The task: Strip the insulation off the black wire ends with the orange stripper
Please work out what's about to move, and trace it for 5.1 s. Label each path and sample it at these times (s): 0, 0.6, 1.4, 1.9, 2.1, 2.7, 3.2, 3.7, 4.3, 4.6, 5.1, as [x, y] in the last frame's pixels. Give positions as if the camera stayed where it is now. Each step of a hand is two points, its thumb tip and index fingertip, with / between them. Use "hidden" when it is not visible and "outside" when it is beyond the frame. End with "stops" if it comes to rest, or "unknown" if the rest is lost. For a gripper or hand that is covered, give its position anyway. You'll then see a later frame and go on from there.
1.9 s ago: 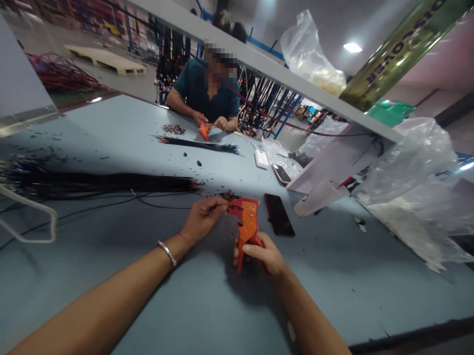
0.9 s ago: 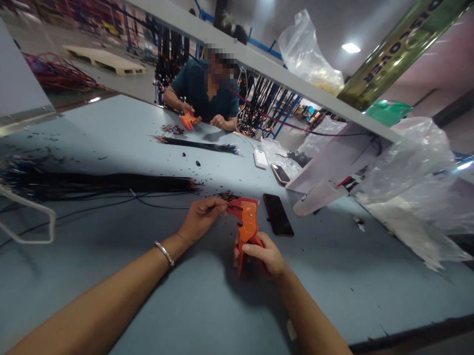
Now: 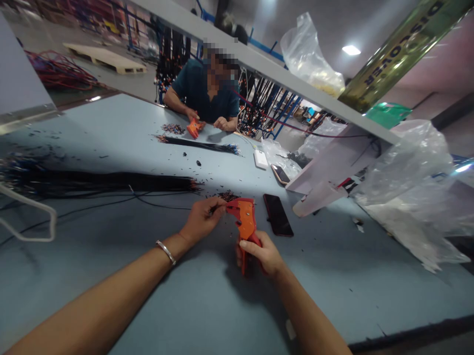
orange wire stripper: [247, 224] [246, 224] [245, 223] [249, 219] [250, 220] [250, 219] [237, 230] [236, 224] [234, 218] stops
single black wire: [159, 206] [159, 204] [160, 204] [156, 204] [157, 204] [158, 205] [169, 207] stops
left hand: [225, 207]/[226, 212] [223, 206]/[224, 212] [223, 207]/[224, 212] [218, 202]/[219, 207] [220, 203]/[220, 208] [220, 204]/[221, 208] [234, 213]/[229, 217] [236, 220]/[237, 218] [230, 218]/[232, 216] [229, 216]/[227, 220] [231, 215]/[228, 220]
right hand: [239, 242]/[240, 248] [236, 241]/[237, 248] [236, 238]/[240, 249] [243, 237]/[237, 234] [243, 236]/[237, 232] [243, 238]/[237, 232] [243, 242]/[240, 221] [244, 233]/[241, 215] [240, 229]/[239, 214] [239, 227]/[240, 219] [240, 227]/[241, 223]

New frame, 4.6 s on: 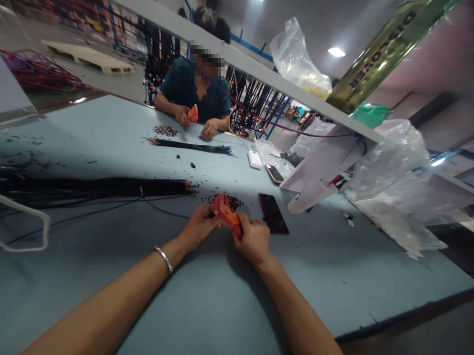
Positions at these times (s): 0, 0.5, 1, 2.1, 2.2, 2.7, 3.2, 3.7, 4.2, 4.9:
orange wire stripper: [231, 218] [232, 218] [241, 210] [263, 214] [271, 217] [256, 233] [252, 247] [248, 226] [245, 228] [248, 230]
single black wire: [162, 211] [163, 211] [159, 212] [153, 214] [153, 213] [156, 213] [152, 214] stops
left hand: [226, 218]/[224, 222] [227, 217]/[224, 222] [223, 208]/[223, 214] [216, 204]/[217, 206] [216, 204]/[217, 206] [217, 204]/[218, 208] [216, 204]/[217, 206] stops
right hand: [236, 228]/[236, 220] [237, 228]/[238, 224] [239, 224]/[239, 215] [261, 232]/[255, 225] [270, 237]/[263, 223] [268, 244]/[261, 227] [266, 262]/[256, 237] [253, 244]/[251, 221] stops

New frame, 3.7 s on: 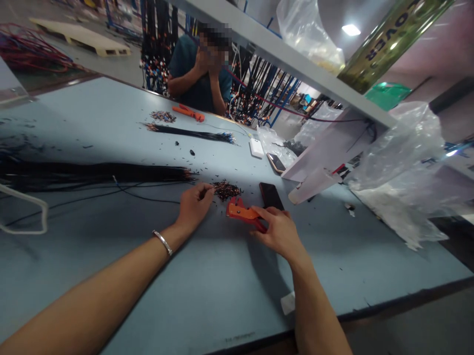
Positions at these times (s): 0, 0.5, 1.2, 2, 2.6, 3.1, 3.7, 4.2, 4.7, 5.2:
orange wire stripper: [247, 214] [244, 215] [247, 218] [231, 214] [235, 221] [239, 211] stops
left hand: [213, 190]/[214, 194] [212, 190]/[214, 193] [212, 190]/[214, 193] [205, 185]/[208, 189] [207, 186]/[209, 190] [210, 188]/[212, 192] [217, 193]/[221, 193] [216, 193]/[220, 197] stops
right hand: [252, 231]/[250, 208] [250, 232]/[248, 210] [250, 232]/[247, 210] [232, 229]/[234, 208] [242, 233]/[240, 213] [238, 224]/[240, 207] [247, 226]/[231, 216] [245, 227]/[230, 216] [245, 228]/[230, 218] [243, 231]/[229, 220]

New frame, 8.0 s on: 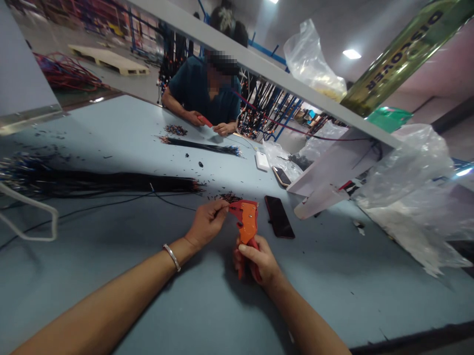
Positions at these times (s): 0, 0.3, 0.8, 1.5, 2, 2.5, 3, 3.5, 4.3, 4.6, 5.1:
orange wire stripper: [248, 226] [249, 224] [255, 222] [256, 220] [237, 228] [239, 219] [238, 218] [238, 216] [252, 216] [271, 211] [266, 216]
left hand: [227, 208]/[230, 215] [227, 208]/[229, 216] [226, 208]/[227, 214] [231, 211]/[230, 217] [237, 215]/[235, 216] [232, 222]/[239, 218] [236, 217]/[238, 217] [237, 216]/[238, 219] [224, 204]/[224, 208] [223, 205]/[225, 209] [223, 203]/[225, 203]
right hand: [240, 246]/[238, 246] [239, 244]/[240, 246] [250, 239]/[243, 231] [247, 242]/[243, 230] [243, 241]/[242, 222] [243, 233]/[242, 215] [244, 231]/[242, 220] [244, 231]/[242, 226] [257, 222]/[242, 220] [275, 226]/[259, 217] [254, 234]/[252, 219]

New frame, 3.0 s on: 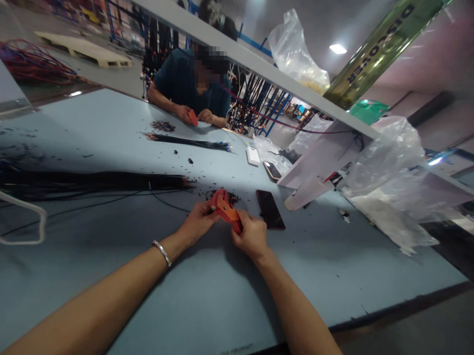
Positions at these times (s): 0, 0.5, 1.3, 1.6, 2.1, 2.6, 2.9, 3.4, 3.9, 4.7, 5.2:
orange wire stripper: [230, 213] [229, 212] [242, 211] [261, 205] [256, 210] [252, 209] [264, 207] [256, 221] [247, 213] [241, 217] [240, 217]
single black wire: [165, 203] [166, 203] [156, 204] stops
left hand: [227, 212]/[229, 213] [227, 211]/[229, 214] [214, 201]/[215, 205] [214, 201]/[215, 205] [214, 199]/[216, 200] [210, 199]/[214, 201] [212, 198]/[215, 199] [210, 199]/[212, 201] [212, 199]/[214, 200] [215, 200]/[218, 205] [217, 202]/[221, 205]
right hand: [236, 226]/[233, 216] [236, 226]/[234, 221] [247, 216]/[233, 215] [265, 219]/[250, 211] [245, 228]/[243, 214] [242, 228]/[240, 215] [261, 224]/[260, 204] [268, 232]/[262, 218] [255, 230]/[251, 209] [244, 235]/[230, 225] [243, 238]/[230, 227]

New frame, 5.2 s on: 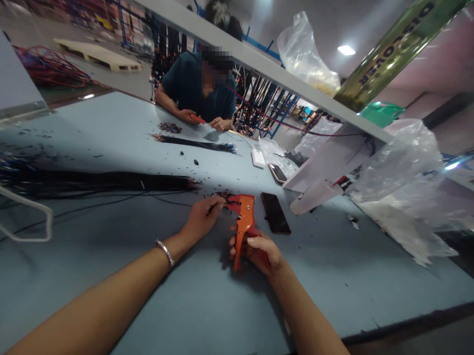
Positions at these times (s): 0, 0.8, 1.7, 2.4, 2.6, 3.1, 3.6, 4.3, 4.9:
orange wire stripper: [245, 220] [245, 222] [245, 222] [247, 221] [246, 221] [252, 218] [252, 217] [254, 216] [239, 223]
left hand: [222, 204]/[226, 207] [223, 205]/[227, 207] [223, 206]/[225, 211] [223, 207]/[225, 212] [223, 206]/[225, 213] [219, 203]/[220, 208] [220, 202]/[222, 207] [220, 202]/[221, 205] [229, 212]/[229, 215]
right hand: [248, 241]/[235, 230] [245, 244]/[235, 234] [241, 243]/[237, 239] [240, 239]/[241, 242] [240, 238]/[242, 243] [248, 236]/[241, 230] [248, 236]/[241, 227] [245, 236]/[242, 219] [237, 243]/[237, 225]

